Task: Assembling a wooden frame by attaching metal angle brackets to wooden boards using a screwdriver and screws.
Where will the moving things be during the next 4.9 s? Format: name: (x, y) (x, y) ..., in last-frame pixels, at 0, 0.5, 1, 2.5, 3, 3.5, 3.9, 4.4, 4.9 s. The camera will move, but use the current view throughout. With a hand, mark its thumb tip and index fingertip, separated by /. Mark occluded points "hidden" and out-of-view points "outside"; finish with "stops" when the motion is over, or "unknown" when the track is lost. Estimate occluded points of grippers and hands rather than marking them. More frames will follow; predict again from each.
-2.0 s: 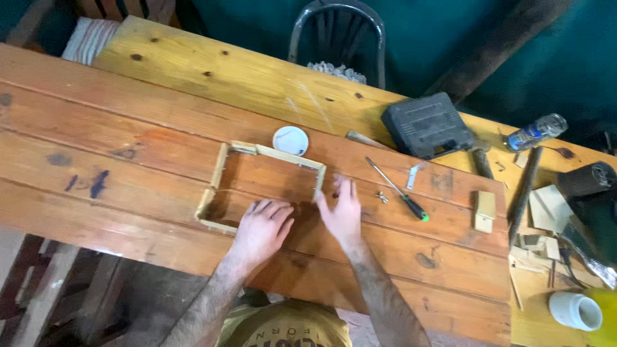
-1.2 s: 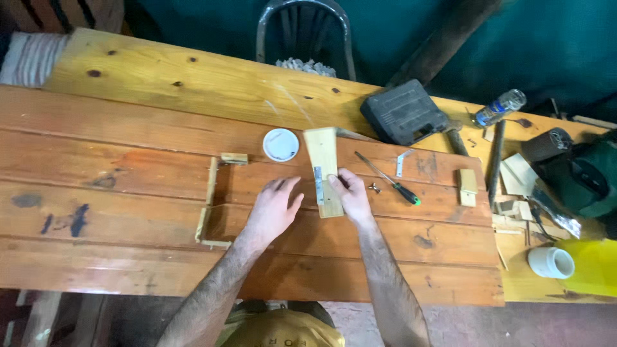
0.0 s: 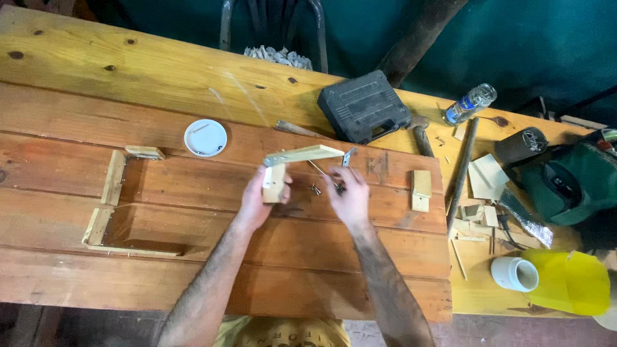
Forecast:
long wooden board: (306, 153) (290, 141) (301, 157) (308, 166) (307, 165) (309, 169) (310, 167) stops
short wooden board: (274, 183) (256, 165) (258, 168) (263, 174) stops
metal angle bracket: (273, 161) (257, 145) (265, 155) (270, 161) stops
black and green screwdriver: (330, 179) (338, 185) (323, 187) (326, 191) stops
left hand: (265, 165)/(287, 167) (244, 149)/(267, 149) (252, 153)/(269, 154) (263, 159)/(276, 167) (250, 154)/(272, 163) (256, 154)/(273, 169) (257, 154)/(273, 166) (256, 154)/(269, 167) (258, 156)/(273, 161)
right hand: (327, 177)/(328, 171) (345, 192)/(343, 186) (332, 196)/(327, 191) (331, 200)/(329, 190) (328, 197)/(336, 193) stops

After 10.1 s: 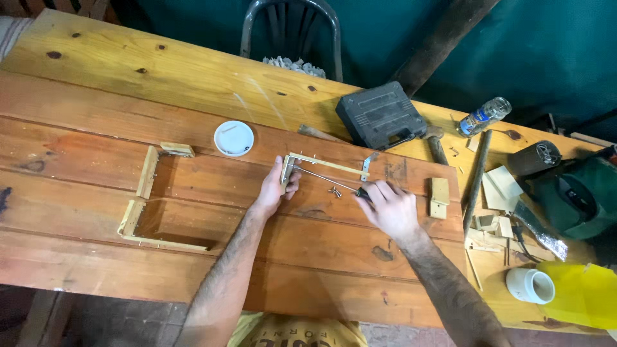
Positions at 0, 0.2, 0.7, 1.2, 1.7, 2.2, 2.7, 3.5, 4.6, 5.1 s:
long wooden board: (329, 165) (330, 165) (330, 165) (331, 166) (317, 150) (321, 154) (334, 166) (342, 171) (327, 155) (323, 150)
short wooden board: (286, 172) (287, 173) (287, 173) (288, 174) (277, 171) (281, 173) (289, 176) (297, 179) (287, 177) (285, 176)
metal angle bracket: (291, 161) (291, 161) (292, 162) (293, 162) (279, 156) (283, 159) (294, 166) (302, 167) (289, 162) (287, 160)
black and green screwdriver: (351, 189) (352, 188) (353, 189) (353, 190) (339, 213) (330, 219) (337, 221) stops
small metal screw: (295, 167) (296, 167) (297, 166) (298, 166) (285, 162) hidden hidden (301, 175) hidden (322, 200)
left hand: (278, 156)/(299, 161) (278, 156)/(300, 161) (282, 155)/(301, 162) (281, 155)/(302, 162) (266, 152)/(289, 153) (275, 156)/(290, 155) (285, 163)/(301, 159) (296, 167)/(309, 167) (274, 158)/(299, 159) (275, 158)/(296, 158)
right hand: (357, 196)/(363, 188) (354, 195)/(367, 191) (358, 195)/(366, 190) (362, 195)/(366, 188) (341, 220)/(345, 215) (330, 211)/(337, 205) (297, 170)/(295, 172) (305, 176)/(301, 174) (332, 195)/(334, 194) (346, 228)/(349, 220)

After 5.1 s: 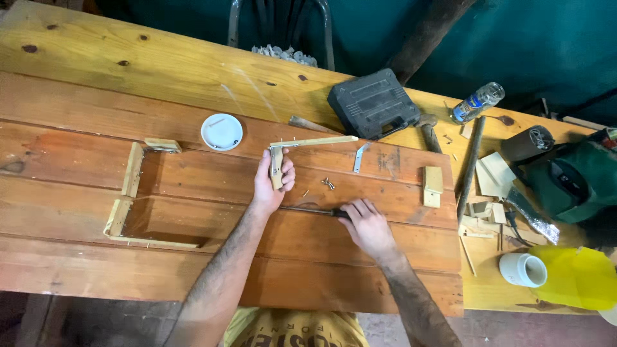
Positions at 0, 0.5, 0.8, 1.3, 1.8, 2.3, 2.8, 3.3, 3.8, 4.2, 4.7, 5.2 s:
long wooden board: (314, 142) (315, 147) (316, 150) (318, 152) (322, 158) (323, 159) (322, 156) (325, 162) (323, 155) stops
black and green screwdriver: (331, 212) (344, 194) (338, 189) (335, 189) (337, 188) (338, 189) (336, 192) (339, 191) stops
left hand: (265, 150)/(287, 150) (261, 146)/(285, 148) (264, 146)/(287, 150) (267, 146)/(289, 151) (272, 151)/(286, 151) (272, 150)/(283, 151) (279, 151)/(287, 151) (283, 152)/(288, 152) (286, 161)/(293, 157) (287, 163)/(296, 157) stops
right hand: (340, 219)/(343, 212) (354, 202)/(350, 195) (349, 196)/(346, 191) (347, 195)/(343, 191) (345, 195)/(344, 190) (342, 197)/(347, 191) (342, 198)/(346, 191) (342, 197)/(352, 190) (343, 201)/(350, 195) (346, 198)/(354, 202) (344, 200)/(351, 193) (345, 200)/(354, 193)

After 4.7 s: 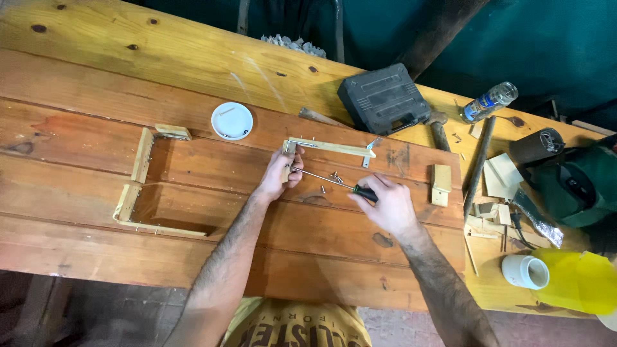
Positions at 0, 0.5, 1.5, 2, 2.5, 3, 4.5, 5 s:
short wooden board: (288, 163) (289, 163) (288, 164) (287, 164) (288, 164) (286, 154) stops
black and green screwdriver: (349, 187) (350, 188) (350, 188) (342, 212) stops
right hand: (353, 195)/(360, 188) (354, 195)/(363, 188) (356, 194)/(362, 190) (342, 217)/(349, 210) (310, 181)/(313, 179) (291, 173)/(292, 168) (291, 170)/(290, 166) (293, 173)/(294, 169)

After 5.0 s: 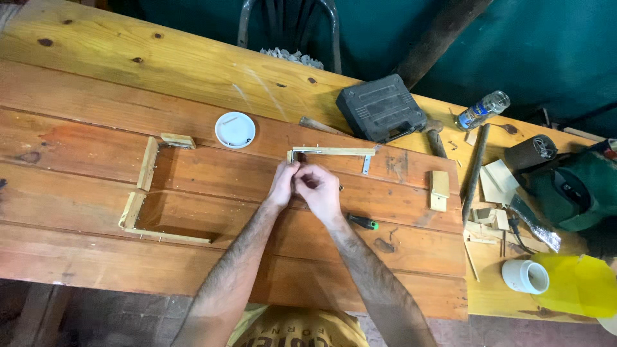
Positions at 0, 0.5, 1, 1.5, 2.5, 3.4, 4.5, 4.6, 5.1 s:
long wooden board: (334, 151) (335, 151) (335, 152) (335, 153) (361, 169) (334, 172) (290, 182) stops
short wooden board: (290, 159) (291, 158) (291, 165) (293, 172) (300, 157) (282, 161) hidden hidden hidden
metal angle bracket: (296, 154) (298, 153) (296, 155) (298, 156) (326, 156) (313, 154) (307, 153) (306, 152) (308, 157)
black and green screwdriver: (346, 216) (346, 216) (346, 216) (346, 216) (346, 216) (346, 216) (367, 194) stops
small metal screw: hidden (297, 173) (300, 175) (334, 181) hidden hidden hidden hidden hidden
left hand: (296, 160)/(297, 160) (301, 165)/(307, 164) (302, 155)/(301, 161) (299, 158)/(309, 171) (298, 163)/(296, 145) (322, 185)/(316, 151) (284, 155)/(298, 151) (284, 155)/(298, 150) (289, 158)/(300, 155)
right hand: (297, 179)/(298, 175) (298, 176)/(299, 169) (305, 177)/(303, 175) (338, 184)/(337, 182) (356, 174)/(359, 169) (343, 182)/(335, 187) (373, 203)/(370, 200) (372, 202)/(369, 199) (372, 201)/(372, 194)

